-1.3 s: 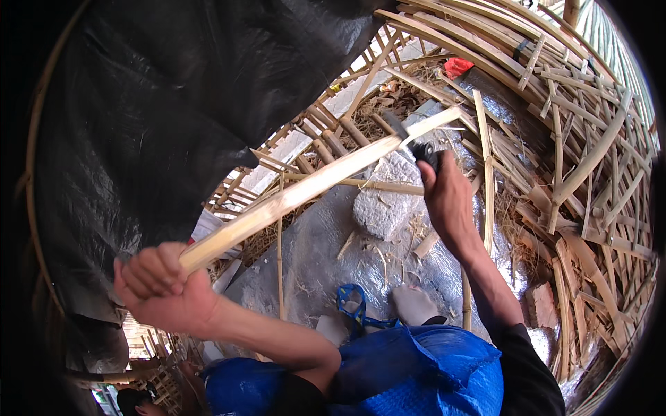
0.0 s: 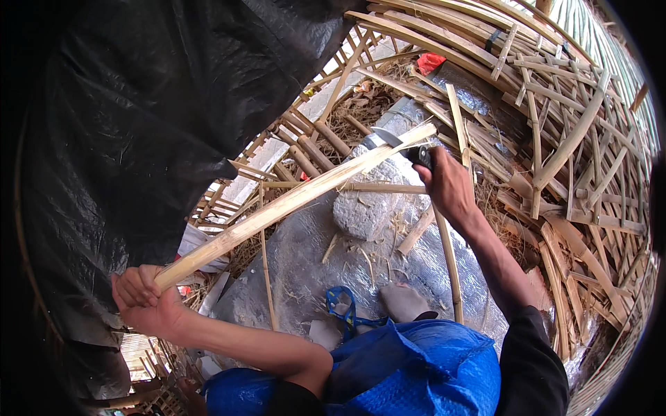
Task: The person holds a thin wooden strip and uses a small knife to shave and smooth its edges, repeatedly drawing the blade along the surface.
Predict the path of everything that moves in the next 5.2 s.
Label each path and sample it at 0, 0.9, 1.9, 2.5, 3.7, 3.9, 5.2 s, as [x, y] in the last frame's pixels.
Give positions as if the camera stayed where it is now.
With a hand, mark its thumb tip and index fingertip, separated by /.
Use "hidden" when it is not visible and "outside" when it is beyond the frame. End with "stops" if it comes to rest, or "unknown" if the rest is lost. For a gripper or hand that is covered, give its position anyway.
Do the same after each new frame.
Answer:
pale bamboo strip: [307, 192] [286, 176] [264, 154] [292, 202] [312, 198] [302, 198] [331, 183]
black folding knife: [412, 153] [417, 128] [405, 172] [403, 146] [380, 209] [371, 214] [352, 220]
left hand: [111, 275]/[131, 305] [101, 304]/[136, 336] [101, 319]/[134, 321] [115, 371]/[163, 356] [166, 204]/[244, 198] [196, 198]/[245, 190] [202, 178]/[288, 159]
right hand: [410, 165]/[432, 161] [405, 147]/[421, 156] [405, 191]/[415, 194] [401, 160]/[411, 179] [389, 212]/[389, 241] [379, 219]/[379, 248] [356, 230]/[363, 242]

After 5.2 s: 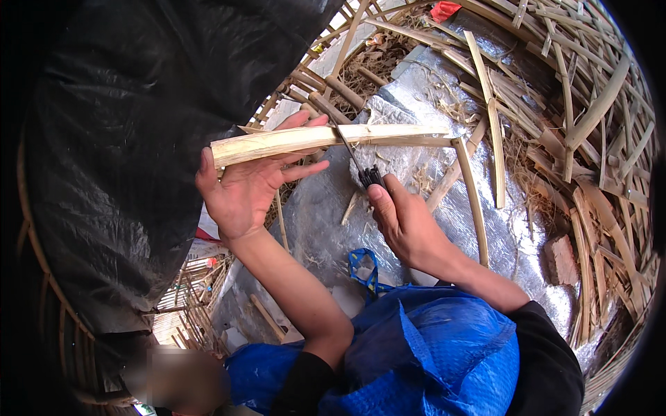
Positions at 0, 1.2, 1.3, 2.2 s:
pale bamboo strip: [338, 135] hidden hidden [358, 22]
black folding knife: [368, 178] [417, 77] [415, 79] [406, 12]
right hand: [373, 188]/[383, 202] [436, 62]/[408, 114] [432, 64]/[405, 115] outside/[389, 56]

